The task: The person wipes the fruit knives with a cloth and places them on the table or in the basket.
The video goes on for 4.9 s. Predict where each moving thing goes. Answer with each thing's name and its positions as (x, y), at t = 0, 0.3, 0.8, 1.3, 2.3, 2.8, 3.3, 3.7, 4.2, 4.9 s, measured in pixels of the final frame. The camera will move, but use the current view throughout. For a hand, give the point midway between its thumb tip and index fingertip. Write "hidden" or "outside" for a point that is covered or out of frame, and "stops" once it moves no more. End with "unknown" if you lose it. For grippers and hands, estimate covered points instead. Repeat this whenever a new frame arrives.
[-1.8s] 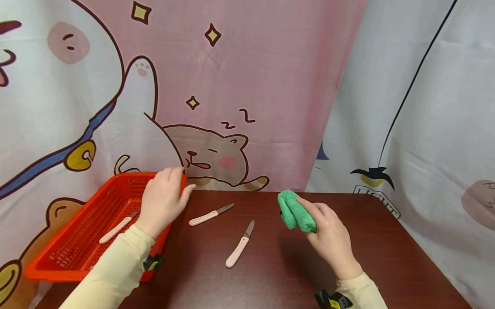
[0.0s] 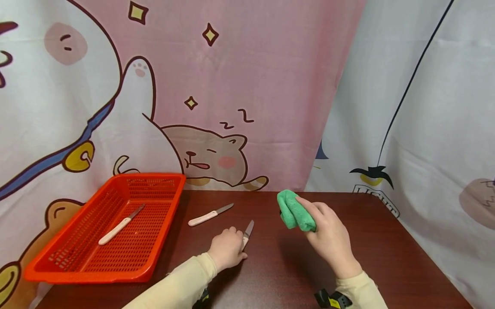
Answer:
green cloth: (295, 210) (295, 210) (294, 210) (295, 211) (296, 211) (298, 210) (293, 212) (285, 216) (269, 227) (271, 227)
fruit knife with pale handle: (244, 242) (244, 241) (243, 242) (243, 242) (243, 240) (244, 234) (248, 226) (250, 224) (252, 226) (254, 231)
left hand: (247, 251) (245, 249) (243, 247) (242, 248) (243, 248) (246, 240) (253, 234) (258, 233) (262, 234) (261, 240)
right hand: (308, 213) (308, 213) (307, 213) (308, 213) (309, 213) (312, 212) (307, 214) (300, 219) (283, 227) (285, 226)

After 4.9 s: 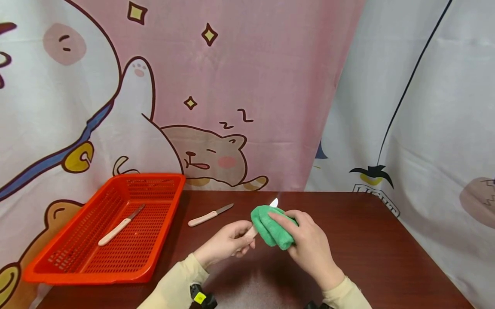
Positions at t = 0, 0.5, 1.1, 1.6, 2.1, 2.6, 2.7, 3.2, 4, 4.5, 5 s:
green cloth: (271, 227) (284, 217) (298, 209) (290, 214) (275, 224) (271, 229) (271, 228) (277, 223) (296, 211) (297, 211) (281, 220)
fruit knife with pale handle: (254, 231) (255, 232) (244, 225) (245, 224) (249, 224) (251, 229) (251, 230) (253, 230) (247, 230) (238, 225) (241, 222)
left hand: (261, 240) (261, 243) (253, 234) (254, 233) (258, 232) (260, 238) (260, 239) (262, 239) (256, 239) (247, 234) (250, 232)
right hand: (285, 226) (298, 219) (314, 210) (306, 215) (289, 224) (284, 228) (284, 228) (290, 224) (310, 212) (311, 212) (297, 221)

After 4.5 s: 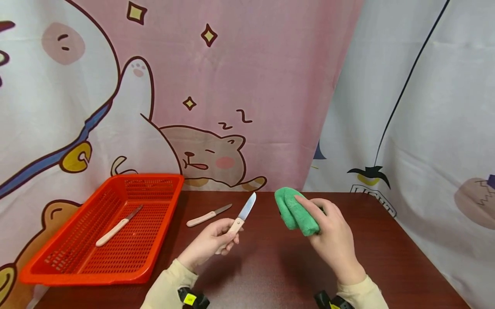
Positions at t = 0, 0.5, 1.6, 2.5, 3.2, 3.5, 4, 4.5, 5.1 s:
green cloth: (295, 211) (280, 221) (262, 233) (279, 216) (291, 209) (291, 210) (284, 214) (263, 226) (263, 225)
fruit knife with pale handle: (237, 225) (240, 222) (247, 230) (248, 234) (239, 227) (235, 221) (234, 215) (240, 215) (243, 215)
left hand: (246, 235) (249, 232) (255, 241) (256, 244) (249, 234) (240, 229) (234, 220) (239, 217) (242, 218)
right hand: (309, 212) (295, 221) (274, 231) (293, 217) (304, 211) (305, 211) (297, 215) (277, 225) (275, 225)

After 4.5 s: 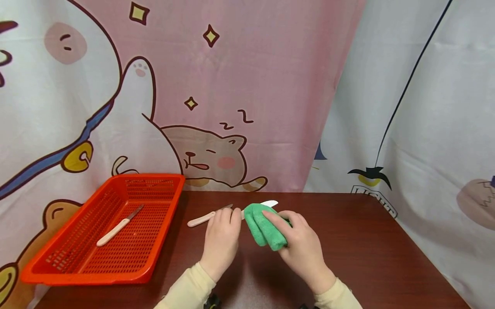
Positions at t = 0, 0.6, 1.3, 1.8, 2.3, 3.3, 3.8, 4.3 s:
green cloth: (265, 226) (264, 225) (283, 213) (292, 208) (281, 216) (269, 223) (281, 216) (294, 208)
right hand: (278, 226) (276, 226) (297, 215) (306, 211) (296, 217) (283, 224) (295, 219) (308, 211)

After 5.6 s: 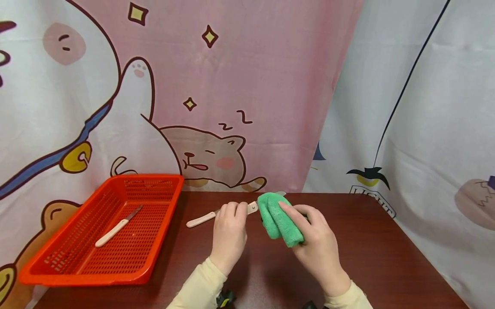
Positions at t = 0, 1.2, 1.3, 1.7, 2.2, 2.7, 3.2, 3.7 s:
green cloth: (278, 219) (287, 211) (290, 209) (297, 205) stops
fruit knife with pale handle: (250, 209) (250, 213) (247, 213) (244, 210) (236, 194) (216, 174) (189, 165) (162, 172)
left hand: (247, 213) (247, 216) (246, 216) (242, 214) (235, 199) (217, 179) (192, 171) (165, 180)
right hand: (292, 219) (302, 213) (304, 211) (310, 208) stops

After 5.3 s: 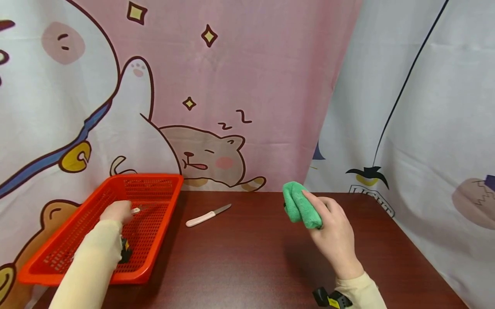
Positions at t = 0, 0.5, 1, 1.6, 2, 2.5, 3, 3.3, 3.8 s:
fruit knife with pale handle: (135, 211) (135, 218) (136, 225) stops

